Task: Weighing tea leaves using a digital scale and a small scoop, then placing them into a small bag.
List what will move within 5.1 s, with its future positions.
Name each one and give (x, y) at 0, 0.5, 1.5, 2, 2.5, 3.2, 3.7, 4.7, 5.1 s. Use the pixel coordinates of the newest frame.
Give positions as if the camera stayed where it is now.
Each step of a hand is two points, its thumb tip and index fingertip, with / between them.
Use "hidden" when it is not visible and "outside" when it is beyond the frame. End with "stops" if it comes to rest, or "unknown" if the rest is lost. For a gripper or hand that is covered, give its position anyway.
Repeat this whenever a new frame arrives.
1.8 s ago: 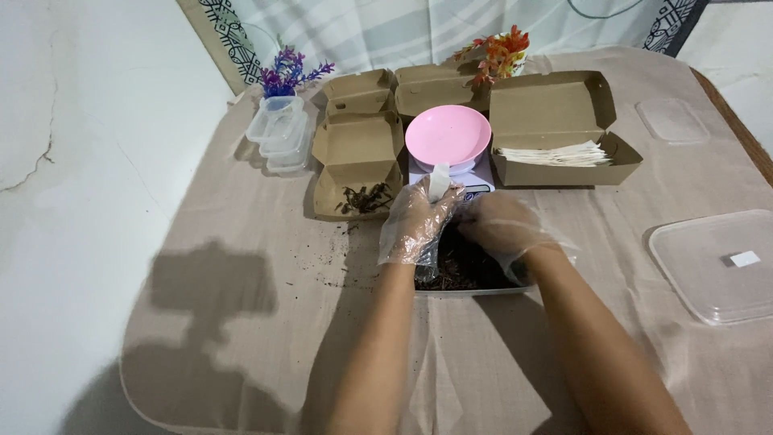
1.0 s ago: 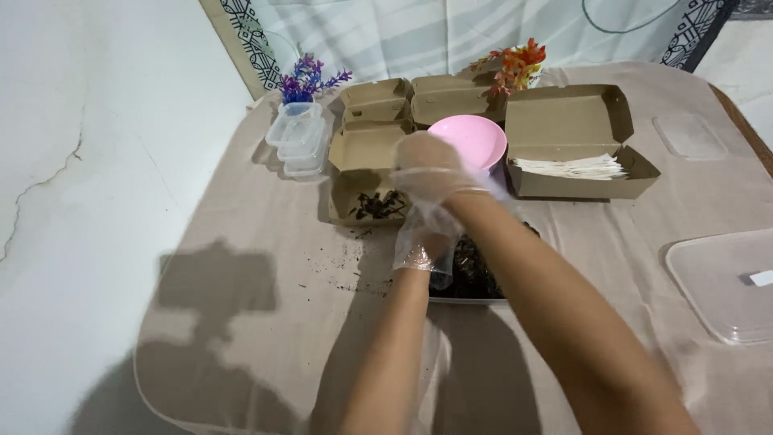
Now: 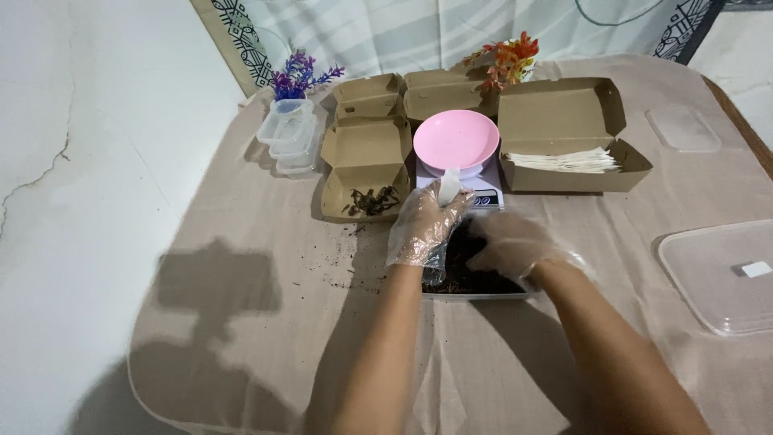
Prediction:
left hand: (475, 201)/(459, 196) (469, 198)/(457, 194) (471, 199)/(458, 194) (470, 209)/(461, 201) (371, 194)/(376, 200) (472, 201)/(456, 196) stops
right hand: (470, 263)/(479, 249) (494, 243)/(480, 232) (473, 251)/(479, 249) (438, 186)/(455, 193) (380, 157)/(385, 164) (448, 265)/(450, 250) (448, 270)/(456, 250) (460, 262)/(460, 242) (471, 249)/(481, 242)

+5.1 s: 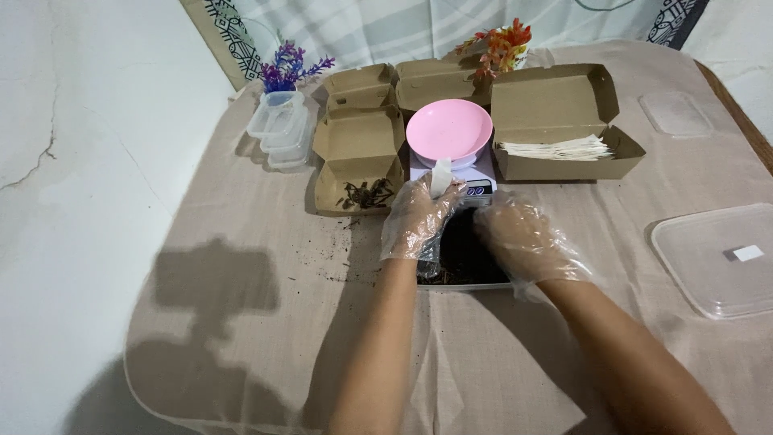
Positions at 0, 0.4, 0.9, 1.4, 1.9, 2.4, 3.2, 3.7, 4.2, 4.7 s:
small white tea bag: (441, 178) (442, 178) (444, 179) (459, 190) (464, 198) (464, 199) (465, 200) (467, 199) (457, 191) (454, 186)
left hand: (462, 186)/(450, 184) (465, 187)/(452, 185) (469, 193)/(455, 188) (483, 207)/(472, 195) (465, 220)/(453, 209) (474, 215)/(460, 208) (433, 202)/(439, 193) (488, 223)/(467, 206) (471, 204)/(457, 200) (477, 203)/(459, 189)
right hand: (466, 239)/(476, 231) (467, 254)/(476, 242) (462, 244)/(470, 237) (479, 203)/(490, 209) (473, 184)/(478, 184) (471, 192)/(478, 188) (495, 195)/(481, 189) (497, 203)/(493, 188) (496, 202)/(501, 190) (455, 255)/(467, 242)

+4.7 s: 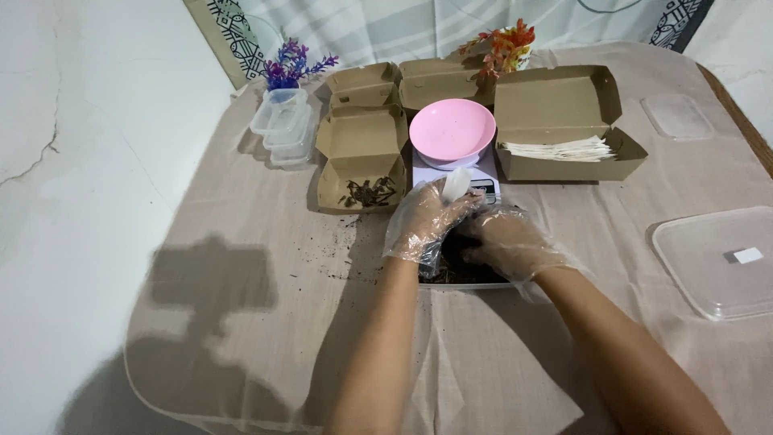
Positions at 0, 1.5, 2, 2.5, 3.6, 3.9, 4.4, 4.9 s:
left hand: (478, 202)/(460, 188) (470, 220)/(457, 210) (477, 219)/(458, 205) (475, 212)/(464, 201) (473, 197)/(458, 187) stops
right hand: (456, 254)/(467, 241) (475, 184)/(484, 186) (470, 182)/(474, 185) (489, 170)/(490, 179) (499, 246)/(502, 236) (475, 243)/(462, 235) (481, 238)/(493, 232) (467, 254)/(469, 248)

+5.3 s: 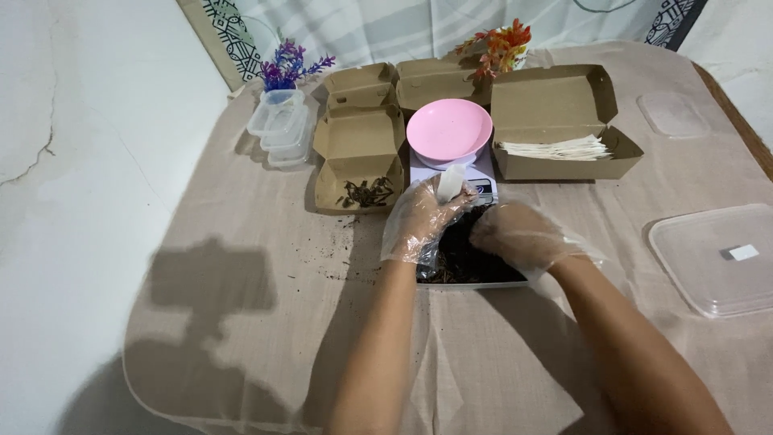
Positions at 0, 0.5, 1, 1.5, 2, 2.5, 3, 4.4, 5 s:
left hand: (472, 200)/(459, 188) (470, 198)/(456, 187) (476, 206)/(459, 192) (456, 209)/(449, 196) (476, 201)/(458, 185) (470, 199)/(454, 187) (471, 199)/(456, 188) (475, 205)/(462, 190) (470, 210)/(451, 190)
right hand: (464, 238)/(473, 240) (494, 229)/(499, 225) (462, 169)/(480, 180) (383, 127)/(388, 144) (470, 264)/(472, 250) (489, 235)/(488, 229) (491, 227)/(487, 226) (430, 163)/(438, 170) (400, 127)/(392, 130)

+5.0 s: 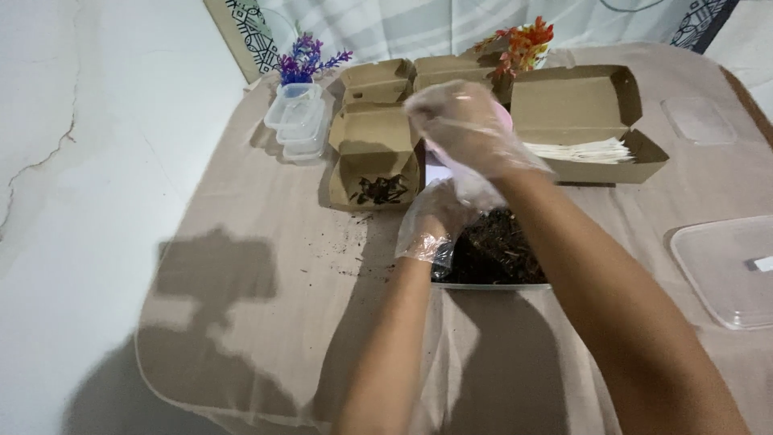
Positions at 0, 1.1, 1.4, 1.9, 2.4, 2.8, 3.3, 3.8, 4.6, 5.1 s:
left hand: (482, 211)/(464, 190) (491, 197)/(474, 181) (490, 200)/(474, 186) (494, 199)/(478, 184) (492, 197)/(473, 183) (493, 199)/(474, 184) (492, 201)/(473, 189) (490, 199)/(474, 185) (489, 211)/(470, 199) (504, 206)/(491, 191)
right hand: (419, 125)/(410, 128) (470, 270)/(465, 254) (482, 248)/(479, 241) (470, 260)/(463, 249) (496, 243)/(497, 238) (475, 264)/(478, 252) (486, 233)/(489, 227) (477, 260)/(481, 249) (487, 176)/(493, 180) (485, 174)/(498, 181)

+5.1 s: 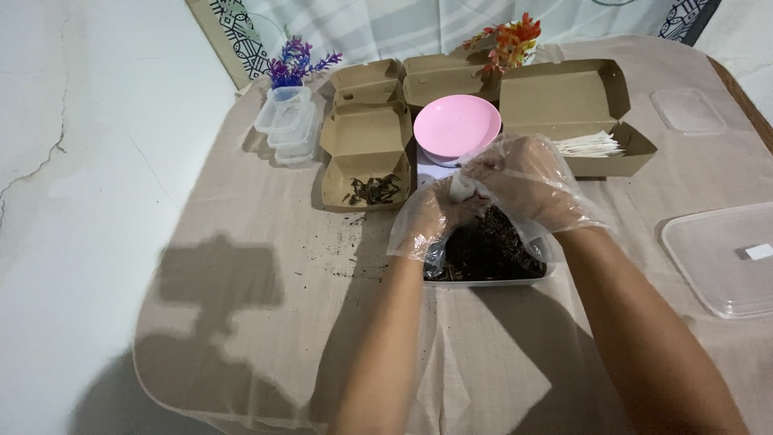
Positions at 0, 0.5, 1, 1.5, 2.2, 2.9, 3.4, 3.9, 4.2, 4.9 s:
small white tea bag: (461, 186) (463, 186) (457, 181) (453, 177) (455, 179) (464, 187) (461, 189) (461, 187) (463, 187) (483, 177)
left hand: (495, 202)/(483, 188) (491, 207)/(475, 190) (483, 199)/(465, 185) (482, 194)/(465, 185) (478, 193)/(463, 184) (482, 207)/(469, 194) (486, 205)/(474, 196) (480, 210)/(469, 196) (486, 213)/(472, 197) (485, 211)/(477, 199)
right hand: (474, 171)/(487, 177) (476, 165)/(486, 179) (496, 202)/(495, 198) (471, 247)/(474, 242) (471, 243)/(473, 241) (479, 168)/(488, 170) (474, 180)/(482, 176) (473, 190)/(479, 177) (471, 193)/(475, 180) (493, 180)/(497, 176)

